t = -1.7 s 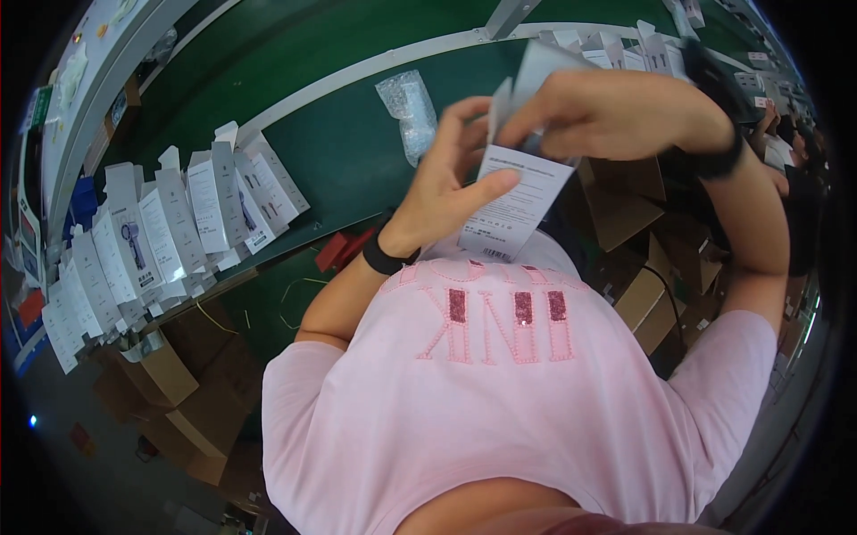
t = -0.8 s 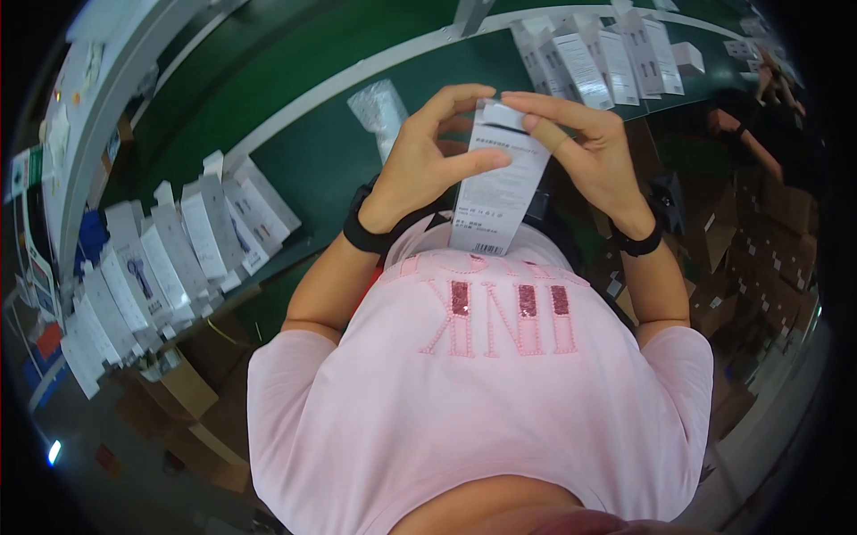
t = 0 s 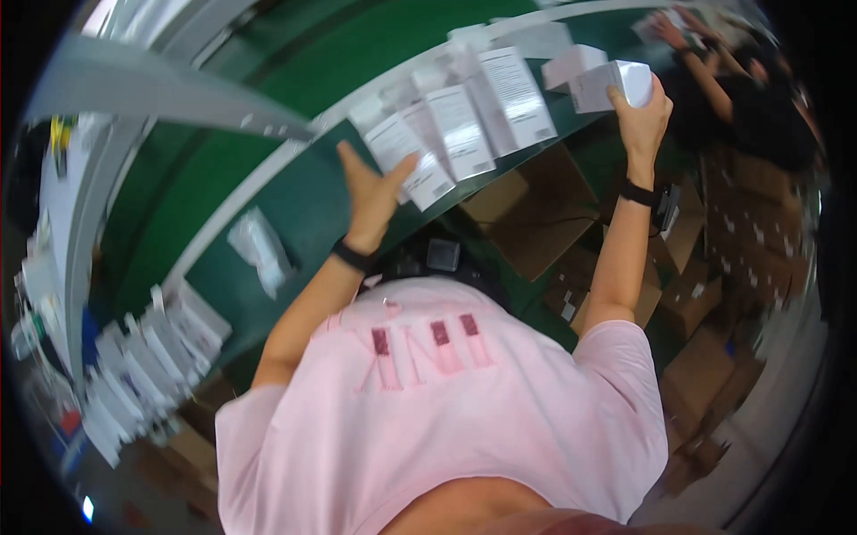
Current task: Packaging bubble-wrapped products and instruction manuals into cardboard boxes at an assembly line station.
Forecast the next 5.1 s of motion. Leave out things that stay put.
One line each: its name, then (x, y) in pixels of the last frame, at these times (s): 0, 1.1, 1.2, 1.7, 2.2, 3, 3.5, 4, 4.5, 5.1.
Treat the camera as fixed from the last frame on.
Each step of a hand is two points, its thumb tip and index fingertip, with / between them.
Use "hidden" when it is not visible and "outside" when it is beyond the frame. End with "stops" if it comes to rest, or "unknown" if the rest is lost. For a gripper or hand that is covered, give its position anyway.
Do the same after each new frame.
white product box: (406, 158) (293, 299) (286, 315) (274, 316) (256, 324) (254, 319) (275, 338) (261, 357) (267, 350) (243, 350)
bubble-wrapped handheld fan: (262, 250) (262, 250) (262, 250) (304, 233) (183, 265) (121, 288) (159, 339) (192, 331) (230, 341) (205, 332)
small plastic bag with cable: hidden hidden hidden (225, 276) (225, 276) (225, 276) (225, 276) (225, 276) (225, 275) (165, 364)
left hand: (414, 155)/(346, 141) (251, 301)/(255, 267) (227, 289)/(251, 280) (225, 296)/(248, 293) (216, 389)/(199, 318) (183, 372)/(185, 303) (188, 331)/(231, 301) (186, 338)/(225, 305) (214, 361)/(217, 346) (174, 339)/(197, 326)
right hand: (612, 90)/(651, 77) (280, 307)/(270, 287) (259, 270)/(257, 247) (278, 230)/(286, 192) (175, 280)/(166, 244) (127, 328)/(109, 277) (84, 301)/(77, 280) (180, 337)/(183, 318) (218, 269)/(208, 254) (150, 351)/(154, 340)

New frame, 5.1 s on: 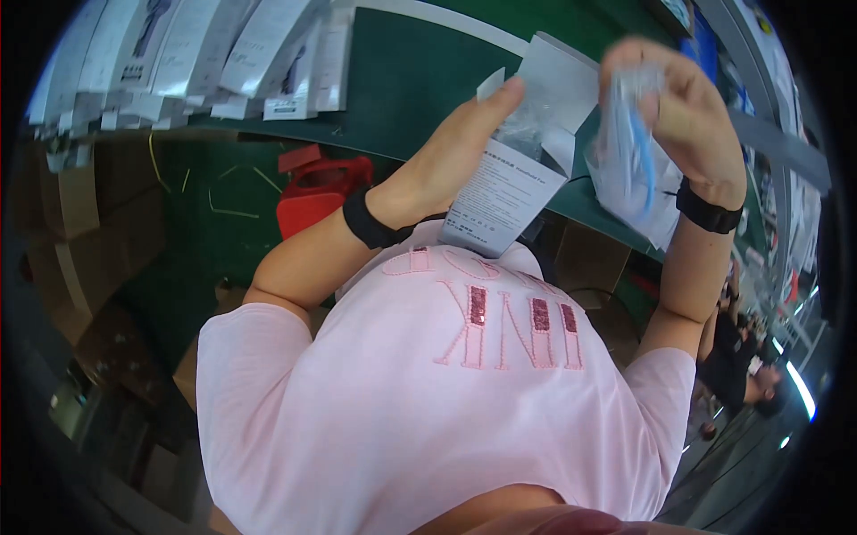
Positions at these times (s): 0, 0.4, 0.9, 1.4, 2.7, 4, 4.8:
white product box: (509, 187) (534, 215) (559, 216) (552, 228) (610, 258) (700, 255) (700, 255)
bubble-wrapped handheld fan: (525, 127) (582, 183) (626, 185) hidden hidden hidden hidden
bubble-wrapped handheld fan: hidden hidden hidden (707, 152) (707, 152) (715, 217) (630, 176)
small plastic bag with cable: (627, 147) (625, 250) (677, 130) hidden hidden hidden hidden
left hand: (513, 81)/(551, 120) (593, 137)/(591, 162) (629, 132)/(633, 160) (615, 219)/(627, 175) (654, 257)/(670, 225) (715, 245)/(728, 219) (645, 199)/(659, 173)
right hand: (639, 108)/(606, 87) (623, 242)/(612, 219) (694, 127)/(685, 118) (626, 244)/(608, 227) (650, 283)/(673, 247) (733, 266)/(754, 262) (702, 262)/(730, 225)

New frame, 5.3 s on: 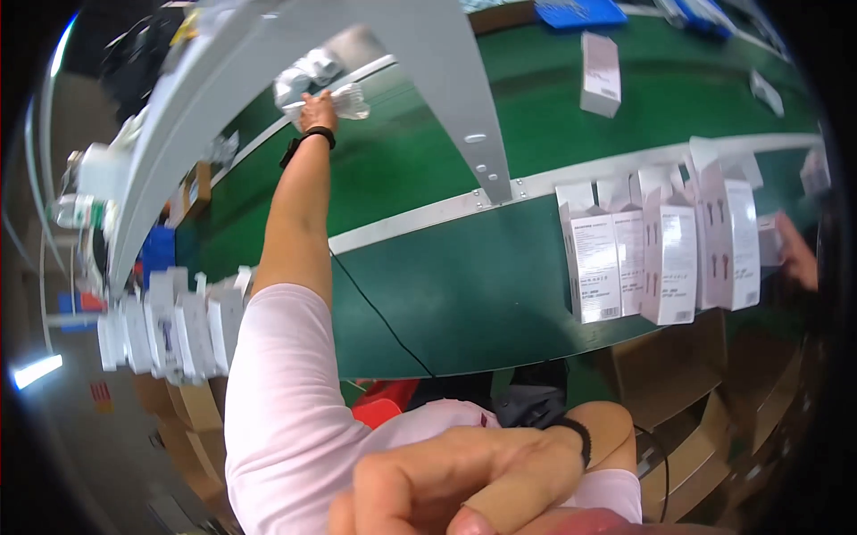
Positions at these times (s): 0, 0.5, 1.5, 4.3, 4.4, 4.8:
white product box: (600, 74) (600, 74) (335, 140) (364, 332) stops
bubble-wrapped handheld fan: (335, 104) (309, 94) hidden hidden hidden hidden
left hand: (330, 98)/(331, 94) (376, 70)/(357, 67) (379, 184)/(354, 136) (446, 425)/(452, 382) (462, 412)/(468, 366) (564, 382)/(562, 319)
right hand: outside (453, 336)/(423, 364) (512, 393)/(511, 377) unknown

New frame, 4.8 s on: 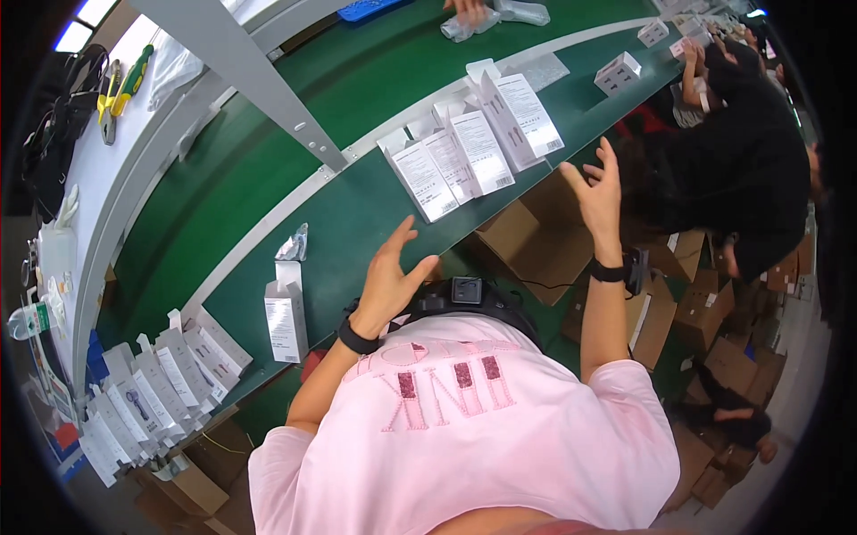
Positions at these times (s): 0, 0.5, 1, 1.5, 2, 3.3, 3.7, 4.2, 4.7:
bubble-wrapped handheld fan: (470, 24) (470, 24) (445, 39) (484, 36) (298, 303) (274, 341) (266, 317) (260, 322) (264, 333)
left hand: (430, 261)/(407, 221) (412, 212)/(390, 188) (422, 258)/(404, 241) (466, 211)/(393, 164) (344, 360)/(324, 274) (281, 351)/(256, 319) (280, 347)/(241, 317) (282, 351)/(242, 323) (296, 352)/(254, 324)
right hand: (566, 166)/(601, 139) (534, 46)/(531, 9) (458, 51)/(427, 31) (502, 40)/(473, 18) (300, 306)/(267, 277) (273, 389)/(222, 388) (278, 330)/(238, 341) (260, 322)/(224, 321) (246, 334)/(214, 314)

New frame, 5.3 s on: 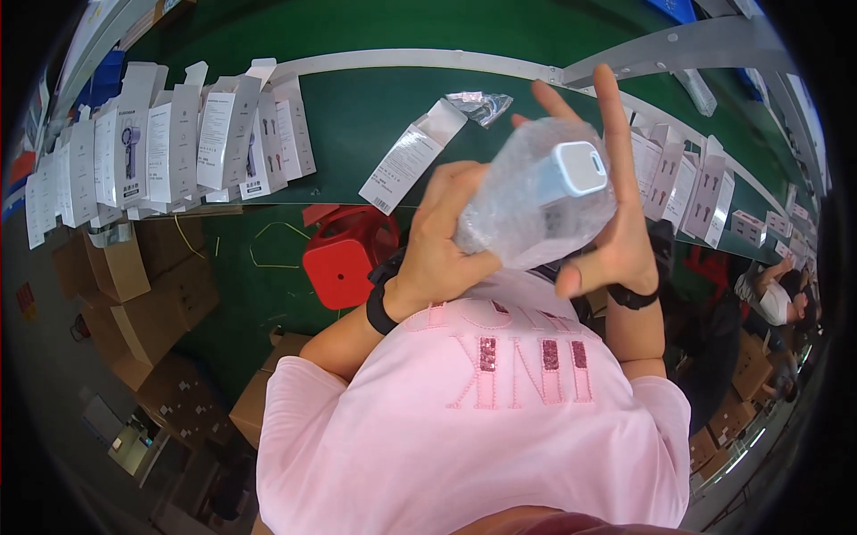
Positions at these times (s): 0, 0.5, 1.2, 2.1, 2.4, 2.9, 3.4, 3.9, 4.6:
white product box: (406, 163) (418, 157) (432, 217) (484, 223) (487, 209) (350, 199) (454, 227) (466, 235) (460, 239)
bubble-wrapped handheld fan: (538, 194) (563, 139) (486, 100) (511, 160) (498, 190) (315, 181) hidden hidden (454, 187)
small plastic bag with cable: (479, 106) (479, 106) (479, 106) (479, 106) (479, 106) (475, 102) (426, 122) (464, 181) hidden
left hand: (503, 241)/(496, 170) (441, 142)/(406, 115) (401, 139)/(434, 135) (448, 130)/(480, 101) (435, 135)/(475, 110) (275, 177)/(299, 150) (377, 99)/(452, 106) (429, 127)/(469, 118) (419, 205)/(428, 119)
right hand: (567, 296)/(601, 72) (602, 84)/(588, 84) outside/(542, 7) (531, 144)/(505, 87) (514, 182)/(506, 163) (480, 108)/(490, 95) (504, 101)/(481, 80) (518, 210)/(472, 168) (539, 153)/(528, 59)

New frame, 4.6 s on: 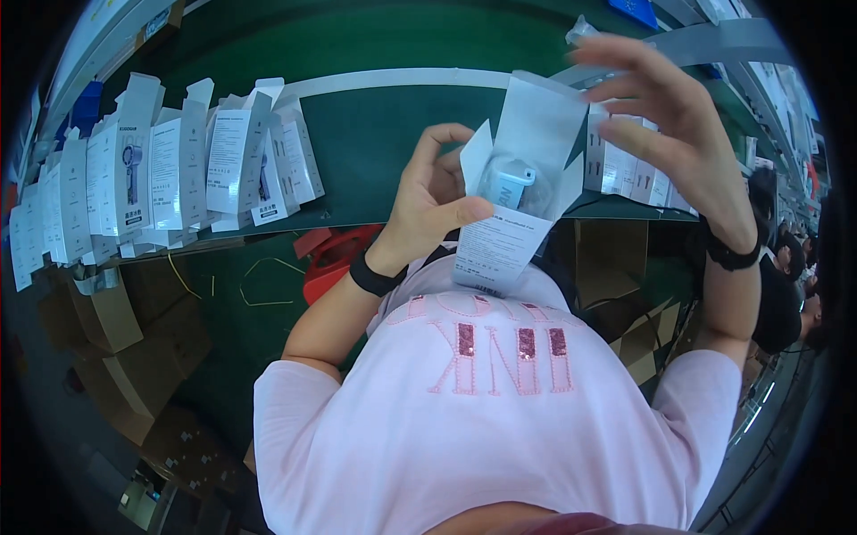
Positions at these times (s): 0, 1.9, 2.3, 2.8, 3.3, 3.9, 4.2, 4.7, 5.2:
white product box: (506, 234) (695, 176) (712, 191) stops
white product box: (611, 158) (611, 158) (611, 158) (611, 158) (611, 158) (577, 177) (545, 199) (476, 185) (575, 225)
bubble-wrapped handheld fan: (583, 32) (510, 2) (613, 120) (631, 174) (664, 245) (616, 230) (640, 225) (640, 200) (613, 114)
left hand: (488, 199)/(477, 126) (485, 36)/(480, 23) (569, 175)/(553, 133) (571, 230)/(578, 191) (616, 186)/(593, 173) (571, 133)/(562, 126) (537, 138)/(545, 152) (495, 144)/(513, 175) (577, 147)/(571, 143)
right hand: (591, 148)/(575, 76) (710, 192)/(724, 198) (683, 189)/(716, 129) (644, 212)/(659, 198) (678, 225)/(668, 204) (592, 203)/(593, 188) (611, 211)/(601, 191) (643, 167)/(640, 163) (726, 116)/(709, 87)

